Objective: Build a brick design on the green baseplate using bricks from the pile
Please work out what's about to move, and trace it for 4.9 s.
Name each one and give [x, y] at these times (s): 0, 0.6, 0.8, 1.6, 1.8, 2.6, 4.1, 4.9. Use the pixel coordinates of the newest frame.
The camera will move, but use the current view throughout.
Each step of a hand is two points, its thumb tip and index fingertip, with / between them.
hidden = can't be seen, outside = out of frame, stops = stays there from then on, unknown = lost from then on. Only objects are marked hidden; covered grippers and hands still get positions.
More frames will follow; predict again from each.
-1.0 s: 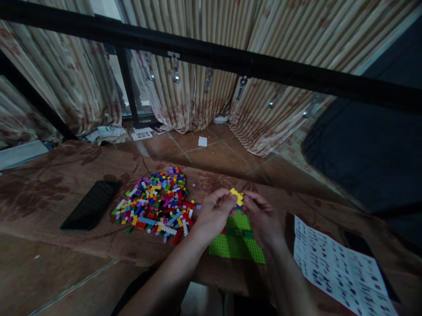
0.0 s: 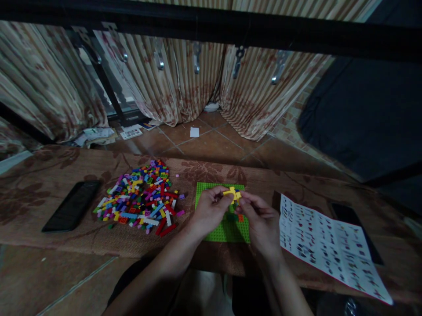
yellow brick assembly: [233, 194] [233, 194] [236, 195] [237, 199] [235, 199] [230, 190] [227, 197] [208, 185]
left hand: [236, 195]/[236, 199] [239, 195]/[237, 199] [240, 196]/[237, 201] [238, 203]/[237, 210] [237, 203]/[236, 212] [234, 196]/[232, 200] [232, 202]/[228, 185] [211, 188]/[213, 184]
right hand: [241, 200]/[240, 193] [241, 200]/[241, 192] [243, 199]/[243, 191] [242, 199]/[244, 194] [241, 200]/[243, 194] [243, 197]/[240, 190] [230, 202]/[230, 195] unknown

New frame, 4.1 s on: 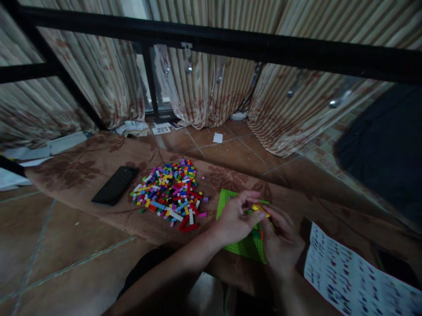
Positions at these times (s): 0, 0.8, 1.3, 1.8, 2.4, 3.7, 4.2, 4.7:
yellow brick assembly: [260, 210] [242, 193] [228, 186] [227, 186] [242, 204] [249, 214] stops
left hand: [267, 216]/[262, 198] [244, 197]/[246, 193] [231, 186]/[237, 184] [228, 189]/[232, 184] [242, 207]/[243, 204] [247, 214]/[250, 215] stops

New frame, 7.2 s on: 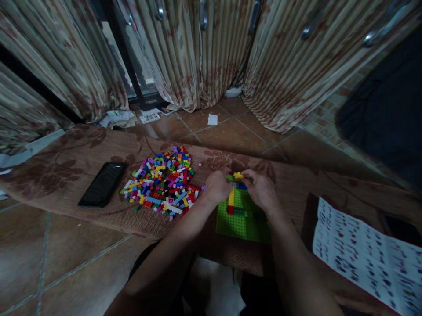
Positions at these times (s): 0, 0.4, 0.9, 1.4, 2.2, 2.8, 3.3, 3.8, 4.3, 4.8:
yellow brick assembly: [238, 176] [238, 176] [238, 177] [238, 177] [239, 176] [233, 174] [226, 174] stops
left hand: [226, 181]/[231, 172] [231, 173]/[236, 171] [233, 173]/[239, 174] [233, 174]/[238, 174] [233, 175]/[239, 172] [227, 175]/[232, 171] [220, 175]/[224, 171] stops
right hand: [243, 179]/[239, 175] [243, 178]/[237, 175] [242, 178]/[237, 175] [243, 179]/[237, 176] [246, 175]/[240, 170] [259, 170]/[254, 166] [262, 176]/[255, 172] [263, 178]/[255, 175] [264, 179]/[256, 175] [259, 179]/[251, 174]

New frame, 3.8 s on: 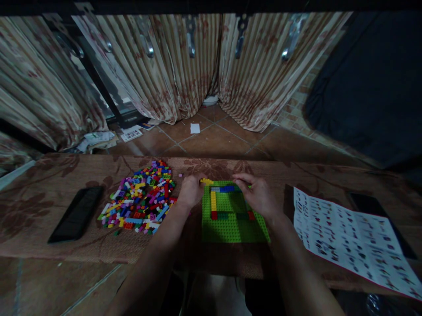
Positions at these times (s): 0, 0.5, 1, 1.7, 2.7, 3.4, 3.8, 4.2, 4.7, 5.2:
yellow brick assembly: [207, 182] [207, 182] [207, 182] [206, 182] [215, 180] [228, 191] [229, 201] [227, 204] stops
left hand: [202, 184]/[208, 182] [201, 185]/[206, 181] [201, 185]/[206, 183] [201, 185]/[205, 181] [214, 187]/[216, 181] [230, 200]/[230, 186] [210, 185]/[213, 181] [209, 188]/[212, 182] stops
right hand: [237, 180]/[231, 178] [238, 181]/[231, 178] [234, 181]/[228, 178] [236, 182]/[231, 179] [220, 187]/[217, 188] [229, 198]/[225, 190] [231, 204]/[227, 203] [229, 207]/[227, 205] [230, 208]/[225, 208] [229, 208]/[225, 210]

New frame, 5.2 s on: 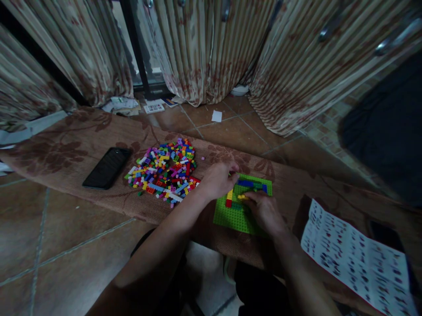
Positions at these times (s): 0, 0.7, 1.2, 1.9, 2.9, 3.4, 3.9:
left hand: [237, 175]/[240, 172] [236, 175]/[238, 172] [235, 177]/[241, 175] [238, 183]/[246, 180] [261, 177]/[244, 190] [287, 195]/[272, 207] [302, 205]/[281, 217]
right hand: [245, 199]/[240, 200] [246, 201]/[241, 195] [268, 192]/[262, 188] [285, 194]/[278, 190] [269, 189]/[260, 189] [271, 192]/[261, 194] [282, 200]/[271, 196]

